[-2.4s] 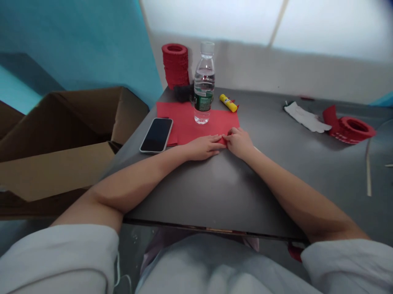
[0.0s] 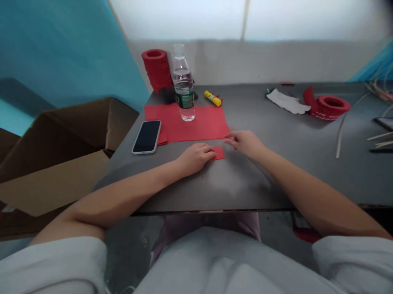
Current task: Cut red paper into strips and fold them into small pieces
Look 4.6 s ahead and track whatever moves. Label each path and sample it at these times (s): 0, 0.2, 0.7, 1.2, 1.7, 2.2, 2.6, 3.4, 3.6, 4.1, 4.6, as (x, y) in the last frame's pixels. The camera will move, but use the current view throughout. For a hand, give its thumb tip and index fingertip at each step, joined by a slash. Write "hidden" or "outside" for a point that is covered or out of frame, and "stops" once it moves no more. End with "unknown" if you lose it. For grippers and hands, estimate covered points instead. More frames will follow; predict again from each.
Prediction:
small folded red paper strip: (217, 153) (218, 152) (221, 151) (222, 151) (222, 150) (222, 151) (221, 151) (202, 145) (202, 145) (202, 145) (205, 147)
pink craft knife: (258, 147) (258, 146) (269, 156) (249, 163) (247, 162) (246, 162) (243, 160) (218, 148) (221, 149) (221, 149) (224, 154)
left hand: (210, 156)/(215, 158) (218, 161)/(214, 156) (219, 156)/(218, 153) (219, 157)/(221, 152) (220, 157)/(221, 152) (220, 157)/(222, 151) (220, 157)/(222, 152) (203, 150)/(204, 146) (202, 149)/(204, 146) (201, 150)/(205, 146) (202, 153)/(208, 150)
right hand: (225, 140)/(225, 139) (253, 148)/(257, 148) (273, 160)/(271, 155) (257, 169)/(248, 159) (255, 169)/(246, 158) (254, 169)/(246, 158) (254, 169)/(240, 157) (225, 154)/(213, 148) (228, 157)/(217, 150) (229, 157)/(217, 151) (233, 162)/(220, 155)

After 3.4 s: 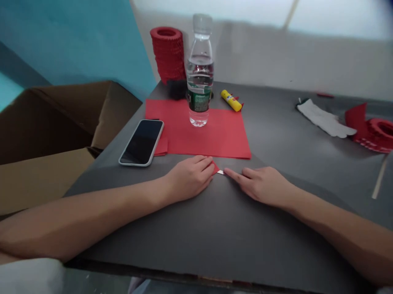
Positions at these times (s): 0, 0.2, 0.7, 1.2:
pink craft knife: (236, 178) (240, 181) (240, 181) (244, 189)
left hand: (215, 176)/(216, 168) (214, 174)/(216, 169) (212, 174)/(217, 169) (213, 180)/(221, 175)
right hand: (242, 182)/(227, 171) (246, 188)/(231, 174) (247, 188)/(231, 175) (252, 196)/(235, 183)

